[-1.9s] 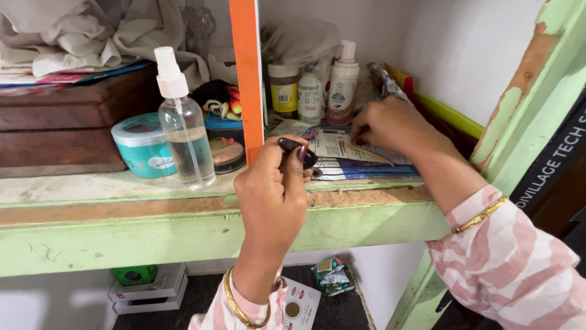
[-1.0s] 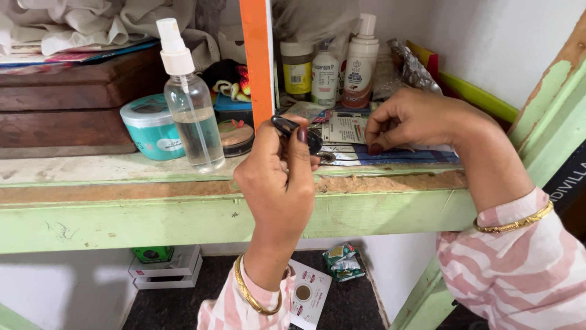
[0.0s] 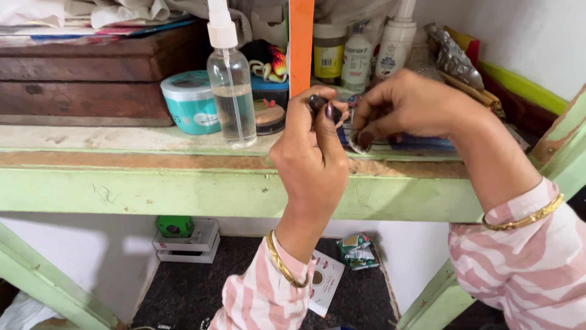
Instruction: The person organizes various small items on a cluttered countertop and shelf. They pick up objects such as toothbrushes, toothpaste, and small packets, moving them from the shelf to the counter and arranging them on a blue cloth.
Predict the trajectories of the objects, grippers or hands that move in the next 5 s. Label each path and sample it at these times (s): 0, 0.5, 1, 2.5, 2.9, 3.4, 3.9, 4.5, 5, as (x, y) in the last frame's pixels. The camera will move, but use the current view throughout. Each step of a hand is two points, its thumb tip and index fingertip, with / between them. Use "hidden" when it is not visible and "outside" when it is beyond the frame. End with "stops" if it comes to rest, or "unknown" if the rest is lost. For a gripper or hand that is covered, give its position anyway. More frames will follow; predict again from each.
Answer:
small black cosmetic tube: (324, 108) (356, 182) outside outside hidden hidden hidden hidden hidden
round metallic ornament: (360, 144) (391, 228) outside outside stops
thin wooden stick: (414, 115) (414, 115) (414, 115) (414, 115) (414, 115) (414, 115) (414, 115) (405, 120) (409, 101)
left hand: (325, 109)/(328, 93) (345, 186)/(345, 186) outside/(343, 329) outside outside/(300, 317) outside (347, 288)/(355, 273) (391, 167)/(396, 145) (400, 156)/(405, 129)
right hand: (366, 140)/(358, 131) (419, 205)/(416, 203) outside outside/(283, 329) (317, 323)/(312, 318) outside (389, 278)/(384, 261) (424, 126)/(430, 118) (430, 115)/(438, 103)

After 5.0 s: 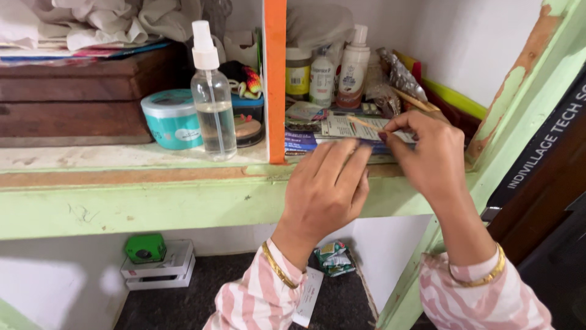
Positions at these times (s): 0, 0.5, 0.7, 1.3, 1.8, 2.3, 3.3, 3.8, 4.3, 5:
thin wooden stick: (366, 125) (310, 263) (291, 307) outside hidden hidden hidden hidden hidden hidden
dark hair clip: (302, 126) hidden hidden hidden hidden hidden (309, 126) (330, 98) (348, 273) outside
left hand: (362, 173)/(364, 149) (313, 286)/(318, 272) (272, 329)/(274, 319) outside outside (307, 300)/(307, 273) (290, 192)/(293, 177) (291, 194)/(294, 181) (315, 289)/(305, 259) outside
right hand: (385, 136)/(391, 125) (344, 273)/(344, 265) (294, 325)/(290, 318) outside outside (354, 292)/(348, 275) (304, 137)/(305, 126) (318, 112)/(318, 101) (355, 288)/(351, 258) outside

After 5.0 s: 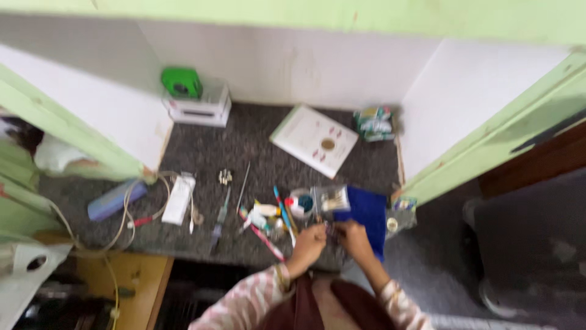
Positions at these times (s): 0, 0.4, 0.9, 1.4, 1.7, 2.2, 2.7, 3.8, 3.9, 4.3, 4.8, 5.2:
pink and blue packet: outside outside outside outside outside outside outside (377, 153) (374, 179) (360, 213) (358, 238) (360, 222)
small clear plastic pouch: outside outside outside outside outside outside outside (397, 137) (390, 167) (411, 206) (382, 232) (390, 227)
left hand: (323, 241)/(325, 228) (349, 197)/(359, 178) outside outside outside outside outside (372, 163)/(362, 162) (368, 184)/(361, 183) (356, 215)/(355, 210) (363, 236)/(361, 233) (367, 227)/(359, 208)
right hand: (337, 232)/(332, 222) (376, 198)/(371, 180) outside outside outside outside outside (428, 177)/(407, 138) (408, 194)/(400, 171) (427, 215)/(430, 206) (393, 237)/(393, 229) (395, 228)/(401, 213)

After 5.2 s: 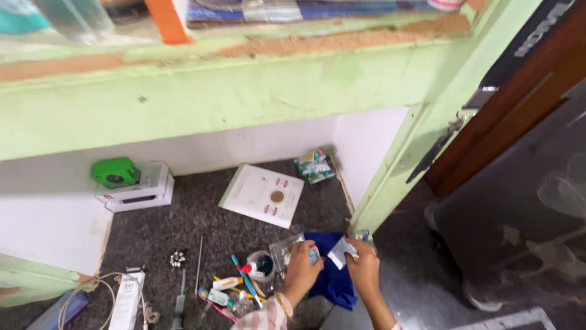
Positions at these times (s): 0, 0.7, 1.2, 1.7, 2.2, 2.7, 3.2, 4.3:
small round red and white tin: (447, 3) (447, 3) (447, 3) outside (425, 21) (256, 239) (263, 300) (268, 315)
left hand: (322, 258)/(311, 240) (354, 173)/(337, 160) (335, 57)/(331, 31) (313, 88)/(318, 62) (308, 96)/(313, 59) (263, 244)/(257, 218) (263, 302)/(265, 291) (275, 240)/(274, 222)
right hand: (347, 252)/(349, 236) (380, 179)/(379, 157) outside (449, 26)/outside (429, 41)/outside (269, 254)/(256, 220) (272, 293)/(269, 288) (295, 242)/(286, 225)

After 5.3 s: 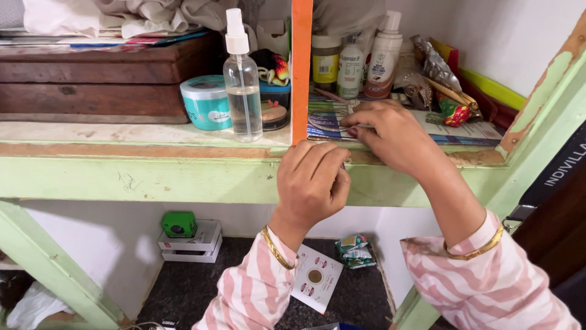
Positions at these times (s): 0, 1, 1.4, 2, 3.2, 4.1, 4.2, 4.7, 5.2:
thin metal bangle: (330, 122) (291, 298) outside outside hidden hidden hidden hidden hidden
pink pen and thin metal tool: (331, 95) (331, 95) (331, 95) (331, 95) (331, 95) (334, 92) (334, 94) (345, 88) (413, 37)
left hand: (336, 165)/(343, 153) outside/(287, 322) outside outside (406, 204)/(406, 185) (356, 136)/(356, 129) (350, 139)/(350, 132) (343, 142)/(342, 138) (361, 144)/(357, 130)
right hand: (358, 133)/(348, 121) (316, 323)/(312, 315) outside outside (413, 209)/(416, 186) (354, 102)/(342, 93) (354, 101)/(342, 94) (372, 95)/(355, 86) (409, 62)/(398, 60)

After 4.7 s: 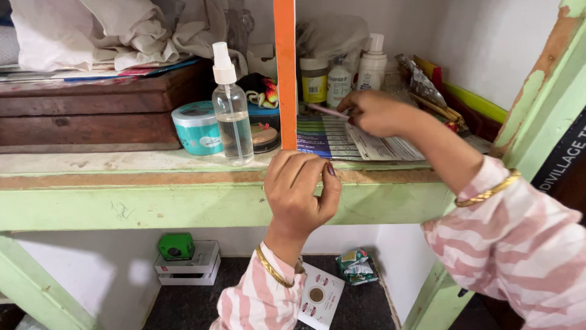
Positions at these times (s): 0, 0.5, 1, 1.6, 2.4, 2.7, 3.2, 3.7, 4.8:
pink pen and thin metal tool: (331, 112) (386, 70) (387, 199) (269, 241) outside outside outside outside hidden
left hand: (326, 168)/(324, 164) (343, 169)/(337, 157) (374, 261)/(372, 220) (270, 248)/(285, 234) outside outside outside outside outside/(181, 321)
right hand: (356, 119)/(341, 110) (384, 92)/(374, 90) (384, 228)/(372, 216) (306, 296)/(293, 270) outside outside outside outside (199, 314)/(189, 305)

